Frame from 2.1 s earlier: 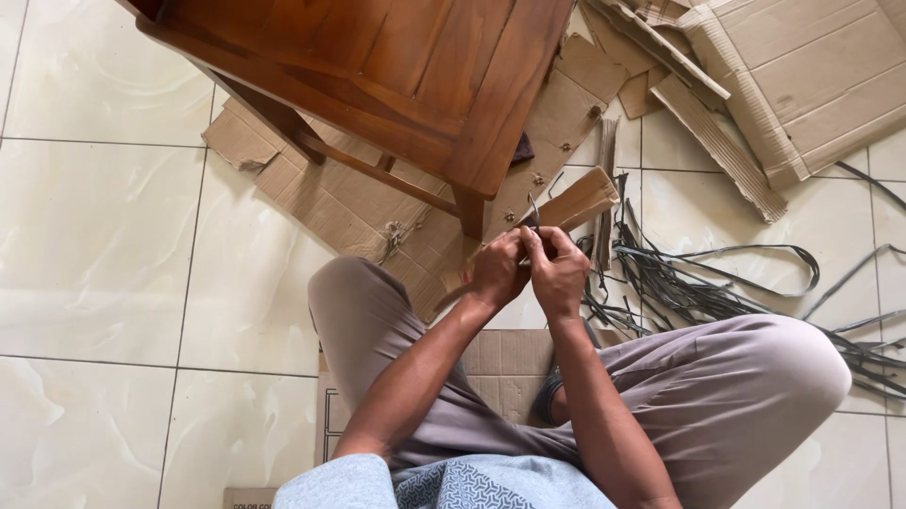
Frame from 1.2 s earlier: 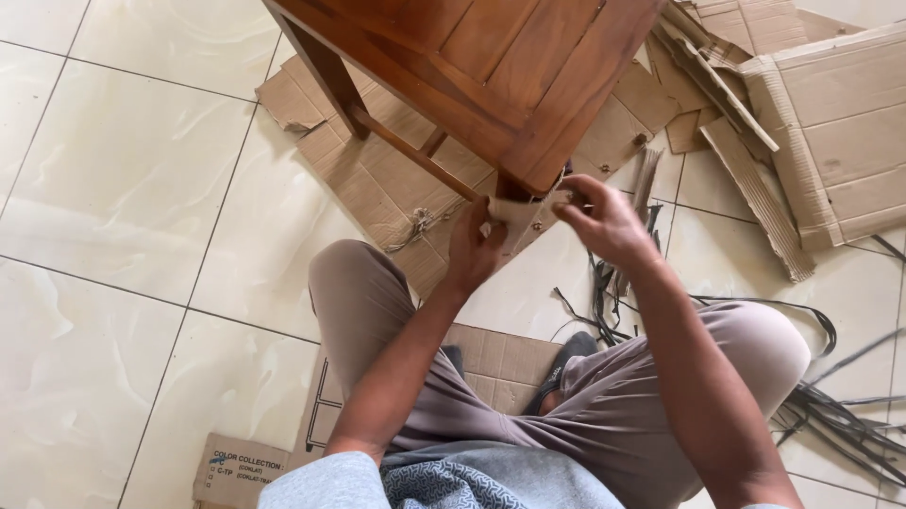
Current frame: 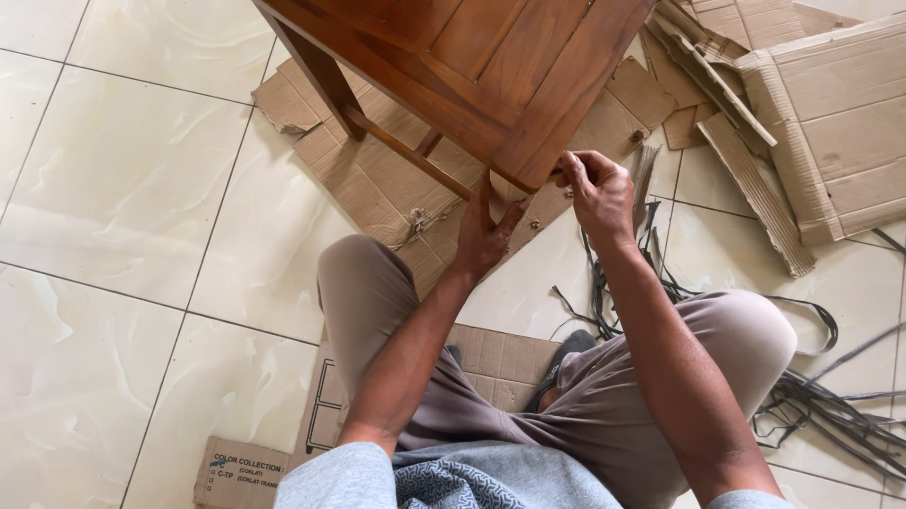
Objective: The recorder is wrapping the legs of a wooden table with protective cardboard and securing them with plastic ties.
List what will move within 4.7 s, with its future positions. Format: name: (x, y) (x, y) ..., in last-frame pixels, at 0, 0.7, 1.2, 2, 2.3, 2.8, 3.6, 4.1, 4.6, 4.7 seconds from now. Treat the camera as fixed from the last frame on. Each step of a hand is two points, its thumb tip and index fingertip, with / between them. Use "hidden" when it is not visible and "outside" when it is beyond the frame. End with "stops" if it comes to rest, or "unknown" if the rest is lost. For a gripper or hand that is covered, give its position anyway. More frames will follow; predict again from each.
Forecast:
black plastic tie: (558, 171) hidden hidden (494, 190) (502, 190) (515, 196) stops
left hand: (528, 203)/(494, 164) (489, 185)/(501, 154) (479, 173)/(481, 158) (488, 193)/(483, 194) (500, 202)/(493, 201) (508, 213)/(504, 210) (512, 211)/(510, 214) (513, 219)/(512, 213) (512, 219)/(513, 208) (510, 218)/(504, 199)
right hand: (564, 159)/(554, 162) (489, 202)/(517, 179) (490, 205)/(514, 177) (493, 195)/(527, 190) (507, 194)/(532, 181) (533, 197)/(534, 196) (504, 252)/(511, 256) (523, 201)/(521, 199) (512, 195)/(511, 204) (516, 195)/(514, 204)

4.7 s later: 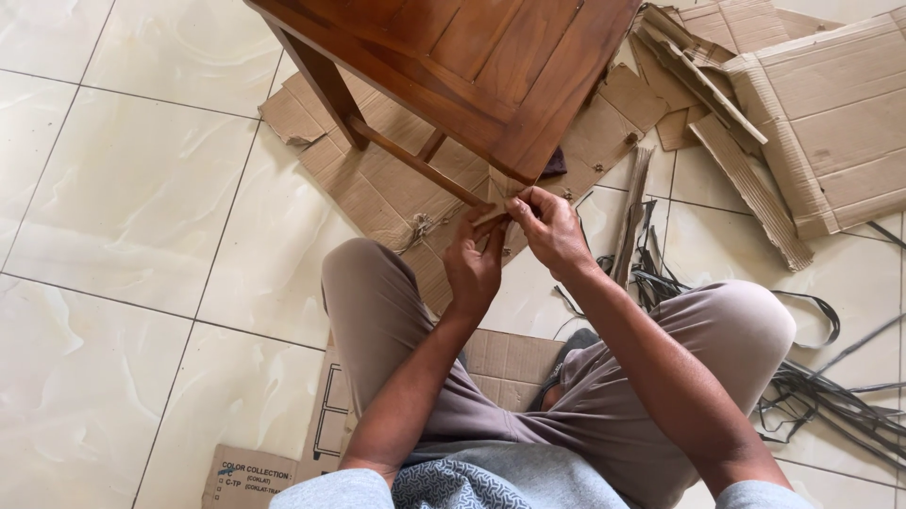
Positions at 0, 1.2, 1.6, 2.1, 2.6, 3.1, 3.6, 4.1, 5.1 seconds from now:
left hand: (505, 226)/(499, 207) (512, 222)/(511, 214) (511, 218)/(508, 214) (517, 219)/(513, 214) (517, 222)/(515, 218) (512, 220)/(509, 220) (476, 202)/(500, 206) (480, 197)/(503, 203) (490, 211)/(485, 215)
right hand: (511, 203)/(509, 213) (544, 248)/(554, 250) (536, 254)/(545, 258) (532, 255)/(535, 246) (521, 220)/(527, 215) (521, 221)/(519, 216) (517, 216)/(518, 215) (520, 209)/(526, 216) (533, 199)/(537, 195)

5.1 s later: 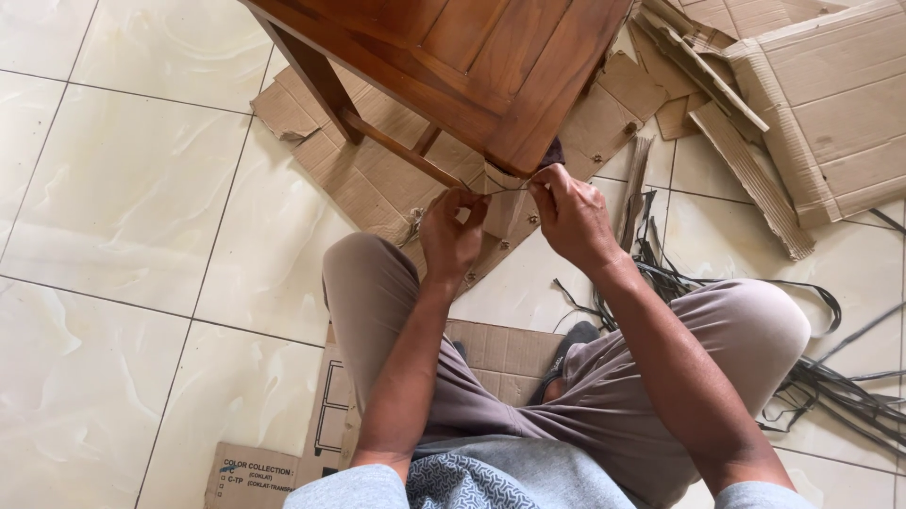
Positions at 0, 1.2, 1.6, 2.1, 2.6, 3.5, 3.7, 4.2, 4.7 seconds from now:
left hand: (490, 201)/(485, 205) (498, 187)/(493, 187) (498, 180)/(492, 181) (496, 181)/(492, 183) (493, 203)/(491, 202) (487, 200)/(489, 200) (495, 204)/(495, 204) (506, 205)/(506, 207) (501, 197)/(510, 188)
right hand: (533, 188)/(537, 184) (533, 185)/(534, 166) (536, 182)/(534, 169) (538, 184)/(534, 168) (537, 185)/(531, 167) (533, 198)/(532, 198) (522, 197)/(518, 192) (515, 202)/(509, 190) (511, 199)/(512, 194)

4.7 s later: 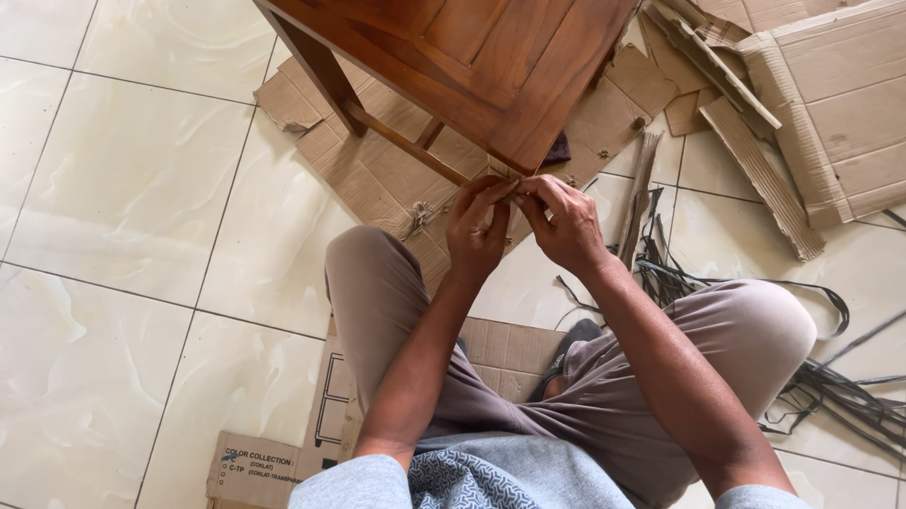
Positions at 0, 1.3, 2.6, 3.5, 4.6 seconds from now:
left hand: (505, 193)/(514, 184) (508, 188)/(513, 188) (507, 192)/(509, 188) (494, 185)/(495, 180) (510, 207)/(487, 176)
right hand: (515, 195)/(516, 190) (528, 188)/(520, 185) (517, 194)/(520, 192) (546, 184)/(552, 183) (542, 215)/(543, 186)

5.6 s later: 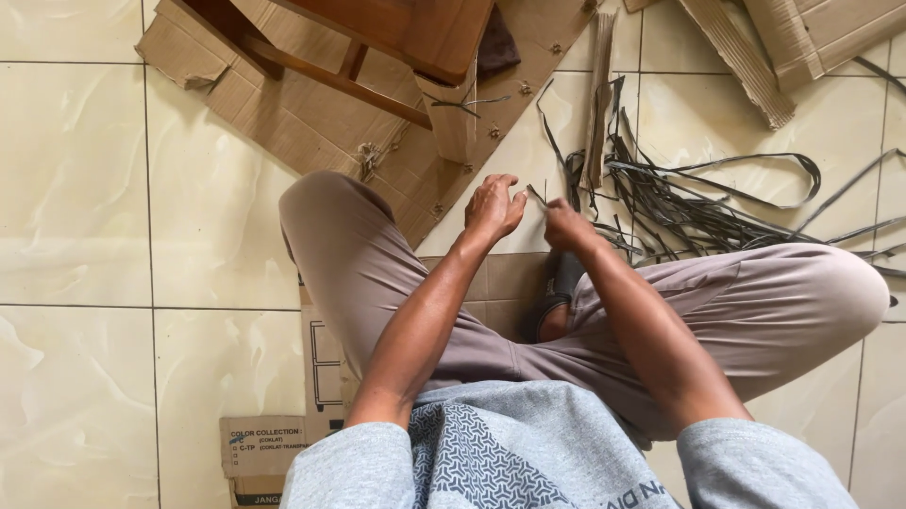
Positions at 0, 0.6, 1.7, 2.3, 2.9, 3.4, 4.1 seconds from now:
folded cardboard sleeve: (450, 116) (450, 116) (450, 116) (450, 116) (438, 101) stops
black plastic tie: (542, 204) (549, 211) (511, 169) (489, 155) (571, 34) (515, 49) (479, 98)
left hand: (519, 198)/(515, 183) (515, 198)/(512, 184) (519, 170)/(524, 182) (488, 143)/(497, 144) (475, 114)/(422, 83) (480, 110)/(432, 85) (482, 110)/(425, 74)
right hand: (551, 229)/(547, 220) (561, 231)/(556, 224) (534, 163)/(526, 158) (513, 161)/(517, 162) (594, 34)/(603, 31) (531, 62)/(537, 64) (488, 109)/(473, 87)

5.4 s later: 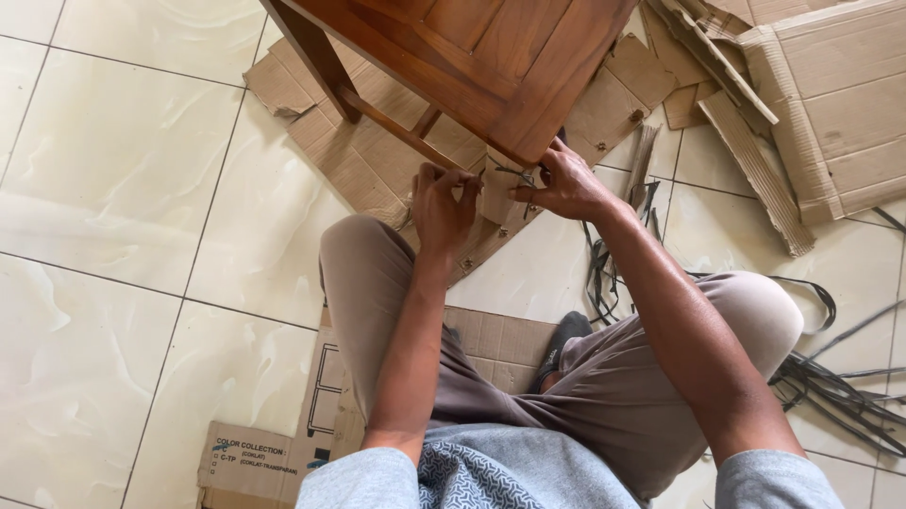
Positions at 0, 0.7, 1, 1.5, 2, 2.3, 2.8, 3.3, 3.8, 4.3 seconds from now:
black plastic tie: (480, 175) (507, 190) (517, 191) (521, 199) (518, 197) stops
left hand: (476, 178)/(471, 182) (505, 203)/(505, 200) (513, 199)/(511, 198) (518, 200)/(516, 205) (519, 197)/(518, 203) (525, 197)/(518, 200) (514, 212)/(517, 207) (515, 208)/(514, 206) (517, 210)/(518, 205) (509, 211)/(510, 205)
right hand: (509, 199)/(522, 165) (514, 191)/(533, 165) (524, 200)/(526, 196) (524, 215)/(526, 224) (517, 236)/(521, 240) (533, 224)/(529, 227) (511, 199)/(513, 194) (523, 194)/(528, 199) (522, 199)/(527, 196) (522, 200)/(521, 201)

